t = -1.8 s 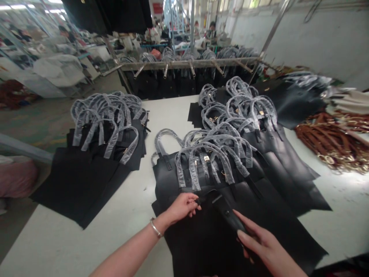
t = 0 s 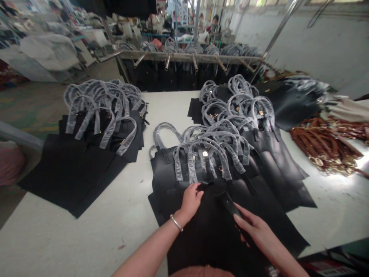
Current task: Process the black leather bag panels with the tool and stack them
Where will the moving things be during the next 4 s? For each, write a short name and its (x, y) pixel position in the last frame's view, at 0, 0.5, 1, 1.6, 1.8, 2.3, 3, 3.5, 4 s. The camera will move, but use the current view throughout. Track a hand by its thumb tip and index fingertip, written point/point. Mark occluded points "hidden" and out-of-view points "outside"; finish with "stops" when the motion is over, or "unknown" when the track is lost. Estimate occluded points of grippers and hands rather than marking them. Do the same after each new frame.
black handheld trimmer tool: (235, 213) (229, 212) (244, 211) (244, 203) (268, 204) (284, 237) (258, 239) (262, 241) (251, 224)
black leather bag panel with wrapped handle: (210, 229) (210, 229) (210, 229) (217, 223) (222, 224) (188, 227) (240, 236) stops
left hand: (202, 193)/(203, 186) (199, 195)/(194, 183) (200, 195)/(194, 189) (199, 195)/(195, 191) (202, 195)/(196, 189) (197, 186)/(185, 171) (213, 216)/(219, 206) stops
right hand: (235, 212)/(233, 201) (227, 210)/(225, 200) (246, 211)/(244, 203) (244, 201)/(242, 194) (270, 208)/(266, 198) (290, 239)/(284, 227) (262, 237)/(255, 226) (264, 235)/(256, 225) (257, 226)/(252, 215)

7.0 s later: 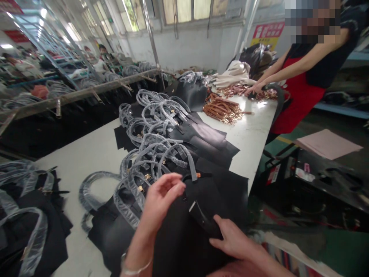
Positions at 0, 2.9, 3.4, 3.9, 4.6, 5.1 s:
black handheld trimmer tool: (206, 223) hidden (184, 212) (177, 204) (176, 216) (169, 219)
black leather bag panel with wrapped handle: (183, 227) outside outside stops

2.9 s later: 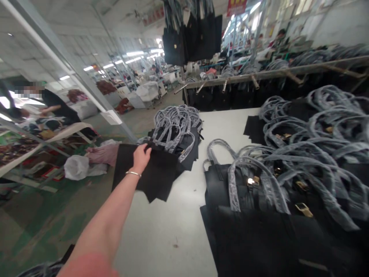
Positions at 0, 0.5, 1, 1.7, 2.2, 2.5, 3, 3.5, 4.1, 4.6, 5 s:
black handheld trimmer tool: hidden (317, 271) (312, 251) (301, 258) (286, 246) (303, 233) (278, 249) (272, 246) (273, 234) (282, 249) (284, 250)
black leather bag panel with wrapped handle: (147, 171) (146, 182) stops
black leather bag panel with wrapped handle: (271, 250) (271, 250) (271, 250) (271, 250) (271, 250) (271, 250) (271, 250) (276, 256) (274, 246) stops
left hand: (151, 150)/(149, 147) (252, 242)/(260, 233) (259, 255)/(269, 246) (261, 258)/(269, 250) (244, 233)/(240, 217) (243, 219)/(233, 205) (237, 207)/(234, 205) (237, 202)/(233, 206) (239, 199)/(238, 208) (240, 199)/(240, 209) (240, 201)/(241, 209)

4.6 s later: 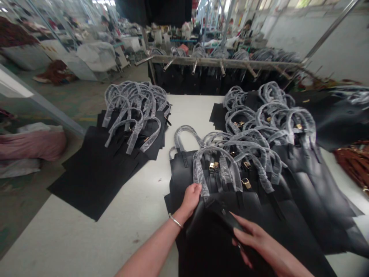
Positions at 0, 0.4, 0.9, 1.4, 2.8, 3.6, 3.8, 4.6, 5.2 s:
black handheld trimmer tool: (229, 221) (230, 222) (223, 219) (216, 217) (207, 210) (214, 209) (285, 226) outside outside
black leather bag panel with wrapped handle: (220, 237) (220, 239) (218, 237) (217, 237) (213, 234) (223, 243) (223, 243) (229, 243) (230, 243)
left hand: (201, 184)/(201, 192) (202, 185)/(202, 192) (195, 206)/(193, 199) (195, 206)/(194, 202) (197, 204)/(199, 196) (199, 207)/(197, 200) (196, 209)/(192, 214) stops
right hand: (230, 221)/(224, 207) (230, 218)/(225, 205) (223, 222)/(219, 210) (215, 218)/(215, 207) (206, 211)/(205, 197) (218, 213)/(217, 195) (282, 227)/(277, 209) outside outside

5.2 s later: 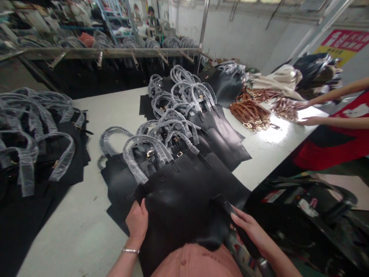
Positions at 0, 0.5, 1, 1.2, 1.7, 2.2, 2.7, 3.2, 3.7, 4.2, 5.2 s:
black handheld trimmer tool: (232, 213) (238, 208) (231, 207) (244, 197) (236, 210) (236, 204) (217, 198) (210, 186) (200, 181) (193, 183) (182, 179)
black leather bag panel with wrapped handle: (180, 205) (179, 204) (177, 204) (176, 205) (170, 205) (176, 206) (182, 206) stops
left hand: (144, 200)/(142, 206) (144, 200)/(142, 206) (142, 199)/(139, 202) (141, 199)/(138, 204) (135, 194)/(129, 196) unknown
right hand: (231, 212)/(227, 204) (239, 208)/(235, 199) (233, 205)/(232, 197) (243, 201)/(244, 191) (237, 213)/(236, 202) (235, 212)/(236, 196) (215, 201)/(215, 190) (205, 186)/(205, 180) (199, 183)/(200, 175) (190, 188)/(194, 178) (179, 183)/(182, 175)

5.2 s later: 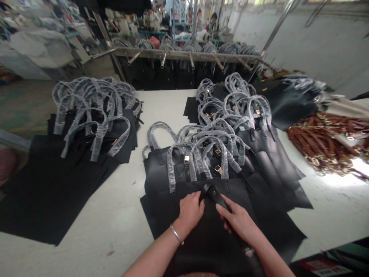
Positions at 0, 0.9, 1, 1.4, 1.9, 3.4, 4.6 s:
black handheld trimmer tool: (221, 203) (213, 213) (209, 216) (208, 215) (217, 227) (222, 211) (221, 223)
left hand: (202, 202)/(202, 195) (196, 188)/(195, 186) (196, 188)/(195, 186) (196, 188)/(195, 187) (189, 192)/(191, 189) (198, 201)/(201, 205) (201, 212)/(205, 206)
right hand: (219, 207)/(219, 197) (210, 215)/(208, 201) (207, 218)/(205, 205) (204, 216)/(202, 203) (215, 236)/(211, 217) (224, 218)/(220, 201) (222, 238)/(216, 207)

